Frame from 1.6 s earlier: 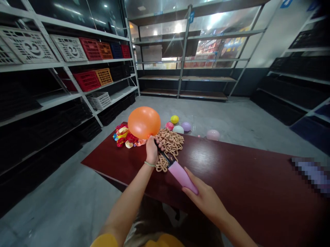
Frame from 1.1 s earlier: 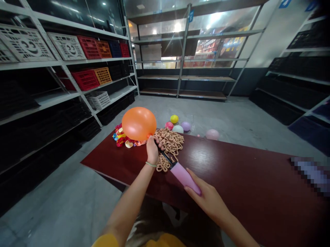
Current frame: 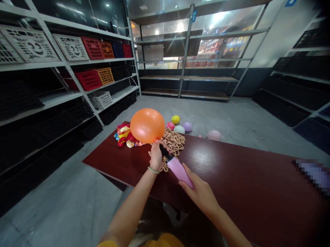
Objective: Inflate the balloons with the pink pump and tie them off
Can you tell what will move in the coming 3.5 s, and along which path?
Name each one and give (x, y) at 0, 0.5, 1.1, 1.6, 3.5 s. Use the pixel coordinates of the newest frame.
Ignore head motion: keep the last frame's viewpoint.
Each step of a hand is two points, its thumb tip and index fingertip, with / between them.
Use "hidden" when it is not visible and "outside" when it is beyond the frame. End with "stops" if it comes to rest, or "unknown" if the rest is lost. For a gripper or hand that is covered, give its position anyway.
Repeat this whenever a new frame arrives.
orange balloon with cartoon print: (147, 126) (140, 120) (141, 125) (154, 122) (236, 170)
pink hand pump: (177, 169) (204, 168) (187, 151) (187, 151) (178, 148)
left hand: (160, 139)/(162, 144) (153, 134)/(156, 137) (156, 140)/(158, 144) (162, 143)/(162, 148) (187, 151)/(185, 158)
right hand: (183, 180)/(182, 163) (211, 181)/(210, 165) (193, 159)/(192, 148) (195, 157)/(194, 146) (203, 153)/(204, 162)

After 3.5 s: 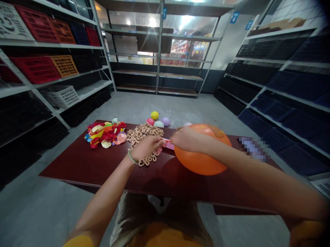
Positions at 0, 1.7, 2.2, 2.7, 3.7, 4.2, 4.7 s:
orange balloon with cartoon print: (203, 151) (188, 189) (187, 189) (184, 189) (180, 189) (181, 179) (170, 122)
left hand: (164, 142)/(163, 149) (148, 148)/(149, 146) (151, 151)/(149, 147) (135, 147)/(137, 144) (142, 151)/(142, 152) (142, 149)/(140, 150) (139, 139)/(139, 144)
right hand: (178, 141)/(179, 149) (157, 153)/(162, 155) unknown

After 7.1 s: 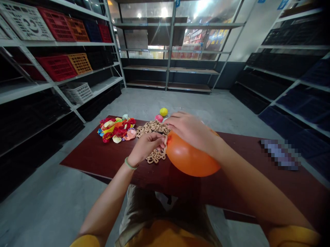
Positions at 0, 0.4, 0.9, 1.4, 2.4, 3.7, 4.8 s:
orange balloon with cartoon print: (193, 152) (193, 137) (188, 108) (189, 116) (177, 125) (181, 147) (191, 161)
short beige rope piece: (166, 140) (173, 128) (171, 121) (166, 125) (164, 131) (174, 129) (174, 139)
left hand: (166, 139)/(166, 143) (175, 127)/(174, 131) (167, 119)/(168, 122) (162, 121)/(162, 124) (165, 129)/(163, 133) (168, 134)/(168, 131) (172, 139)/(169, 146)
right hand: (172, 124)/(168, 127) (170, 164)/(163, 159) (171, 136)/(163, 132) (161, 133)/(160, 130) (169, 134)/(168, 126) (180, 123)/(176, 123) (182, 131)/(180, 129)

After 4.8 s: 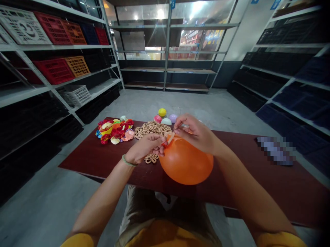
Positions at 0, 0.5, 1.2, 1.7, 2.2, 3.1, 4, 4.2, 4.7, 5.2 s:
orange balloon with cartoon print: (186, 159) (188, 146) (192, 149) (194, 155) (190, 149) (181, 140) (167, 126) (169, 124) (177, 131) (174, 144)
short beige rope piece: (170, 139) (169, 137) (172, 140) (175, 139) (170, 138) (165, 141) (162, 140) (161, 137) (160, 139) (162, 141)
left hand: (168, 138)/(165, 145) (165, 135)/(164, 142) (174, 140)/(170, 147) (179, 142)/(173, 153) (170, 134)/(169, 146) (164, 136)/(163, 140) (167, 139)/(165, 139) (166, 137)/(163, 139) (162, 137)/(161, 136) (163, 139)/(161, 138)
right hand: (176, 131)/(175, 128) (179, 130)/(179, 126) (174, 126)/(173, 125) (169, 127)/(168, 124) (173, 134)/(172, 132) (175, 145)/(171, 149) (169, 139)/(170, 141) (168, 138)/(170, 142) (166, 141)/(166, 144) (167, 139)/(164, 139)

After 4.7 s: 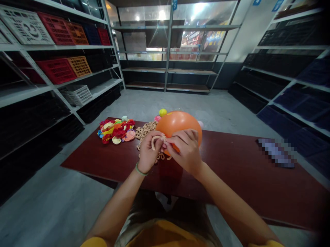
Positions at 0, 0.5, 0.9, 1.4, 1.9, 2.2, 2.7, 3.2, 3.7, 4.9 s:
orange balloon with cartoon print: (179, 132) (176, 145) (177, 145) (177, 143) (178, 141) (176, 134) (175, 132) (172, 111) (168, 120) (185, 124)
short beige rope piece: (162, 139) (164, 142) (163, 142) (162, 140) (162, 138) (162, 139) (166, 141) (157, 135) (173, 152) hidden
left hand: (164, 138)/(163, 137) (165, 140)/(163, 139) (166, 141)/(164, 140) (163, 137)/(161, 137) (161, 136)/(160, 137) (162, 137)/(161, 137) (163, 137)/(162, 139) (155, 134)/(154, 135) (172, 150)/(172, 154) (164, 127)/(165, 127)
right hand: (168, 142)/(168, 144) (169, 139)/(166, 140) (170, 139)/(169, 142) (178, 140)/(175, 143) (178, 142)/(174, 142) (172, 142)/(169, 138) (177, 143)/(174, 144) (188, 137)/(197, 128) (177, 140)/(186, 126) (192, 132)/(189, 131)

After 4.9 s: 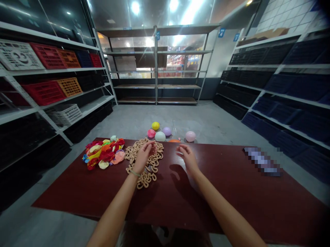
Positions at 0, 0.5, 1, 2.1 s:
left hand: (153, 146)/(154, 145) (155, 159)/(155, 161) (161, 130)/(146, 104) (155, 160)/(159, 159)
right hand: (181, 149)/(179, 147) (174, 162)/(174, 166) (179, 129)/(193, 102) (170, 159)/(169, 162)

